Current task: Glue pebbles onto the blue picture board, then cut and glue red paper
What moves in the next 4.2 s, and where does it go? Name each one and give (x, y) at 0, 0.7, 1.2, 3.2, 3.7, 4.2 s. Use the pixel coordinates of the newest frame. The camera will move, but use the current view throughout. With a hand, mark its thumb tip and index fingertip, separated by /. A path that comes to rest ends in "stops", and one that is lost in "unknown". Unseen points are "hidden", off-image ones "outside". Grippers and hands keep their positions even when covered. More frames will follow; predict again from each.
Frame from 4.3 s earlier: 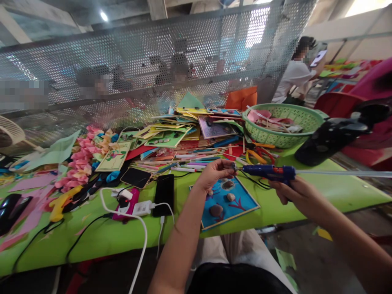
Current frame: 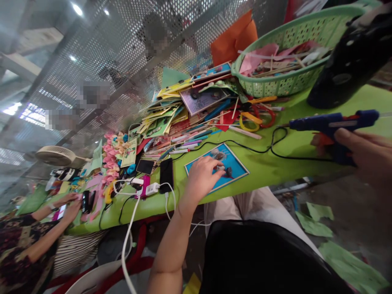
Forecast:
dark blue hot glue gun: (336, 125) (337, 120) (340, 111) hidden hidden hidden
left hand: (224, 172)/(224, 167) (229, 175)/(229, 171) (217, 159)/(217, 149) (191, 129)/(193, 130) stops
right hand: (326, 129)/(321, 140) (334, 124)/(326, 137) (343, 112)/(347, 127) unknown

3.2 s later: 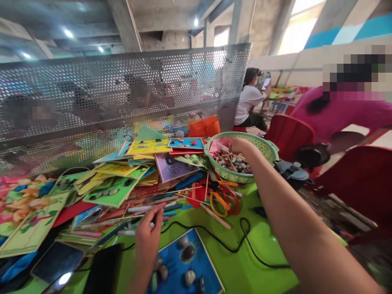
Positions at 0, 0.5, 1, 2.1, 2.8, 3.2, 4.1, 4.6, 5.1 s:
left hand: (163, 210)/(164, 207) (163, 210)/(165, 208) (163, 210)/(165, 207) (179, 216)/(180, 209) (181, 221)/(184, 224) (180, 222)/(184, 225) (179, 222)/(183, 226) (177, 223)/(177, 234) (167, 212)/(168, 217)

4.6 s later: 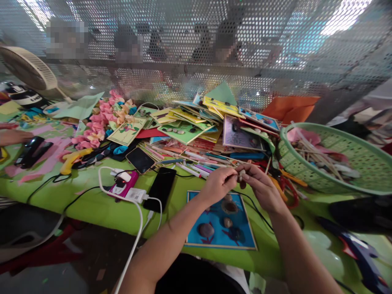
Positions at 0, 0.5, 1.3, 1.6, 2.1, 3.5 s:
pale beige oval pebble: (242, 174) (243, 170) (236, 172) (234, 172) (233, 170) (228, 233)
left hand: (238, 177)/(233, 185) (227, 165)/(225, 169) (233, 172)/(235, 172) (239, 173)/(237, 170) (238, 170)/(239, 166) (228, 162)/(233, 162)
right hand: (242, 174)/(238, 171) (244, 170)/(241, 163) (235, 176)/(238, 170) (236, 175)/(236, 170) (237, 174)/(238, 168) (232, 238)/(233, 232)

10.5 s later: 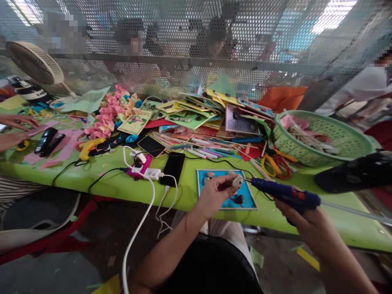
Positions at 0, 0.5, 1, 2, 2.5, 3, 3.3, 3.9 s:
dark blue hot glue gun: (290, 197) (290, 197) (289, 197) (285, 200) (315, 207) (321, 216) stops
pale beige oval pebble: (237, 182) (238, 183) (237, 182) (236, 182) (236, 188) (236, 191) (236, 191) (235, 198)
left hand: (243, 188)/(241, 176) (243, 189)/(242, 178) (243, 189)/(240, 177) (234, 180)/(236, 176) (236, 191)/(237, 187) (236, 200)/(234, 199) (238, 201)/(234, 199) (232, 201)/(235, 196)
right hand: (275, 203)/(273, 202) (274, 204)/(273, 207) (275, 204)/(272, 206) (271, 208)/(270, 206) (295, 213)/(295, 217) (301, 221)/(296, 220) (300, 222)/(297, 223) (302, 221)/(299, 220)

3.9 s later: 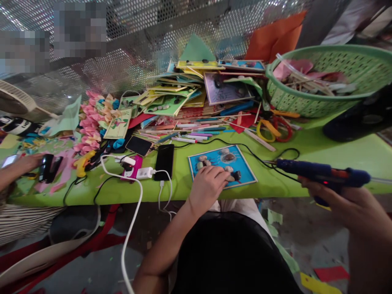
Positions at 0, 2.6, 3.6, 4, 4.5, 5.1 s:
dark blue hot glue gun: (325, 175) (340, 156) stops
blue picture board: (222, 167) (222, 169) (232, 194) (236, 204) (239, 218) (227, 135)
dark gray pebble: (236, 176) (236, 176) (253, 207) (255, 218) (259, 234) (244, 144)
pale beige oval pebble: (229, 177) (228, 179) (239, 209) (242, 218) (244, 234) (233, 148)
left hand: (227, 181)/(230, 175) (193, 198)/(196, 188) (193, 204)/(203, 204) (199, 198)/(215, 198) (200, 204)/(220, 204) (190, 134)/(207, 132)

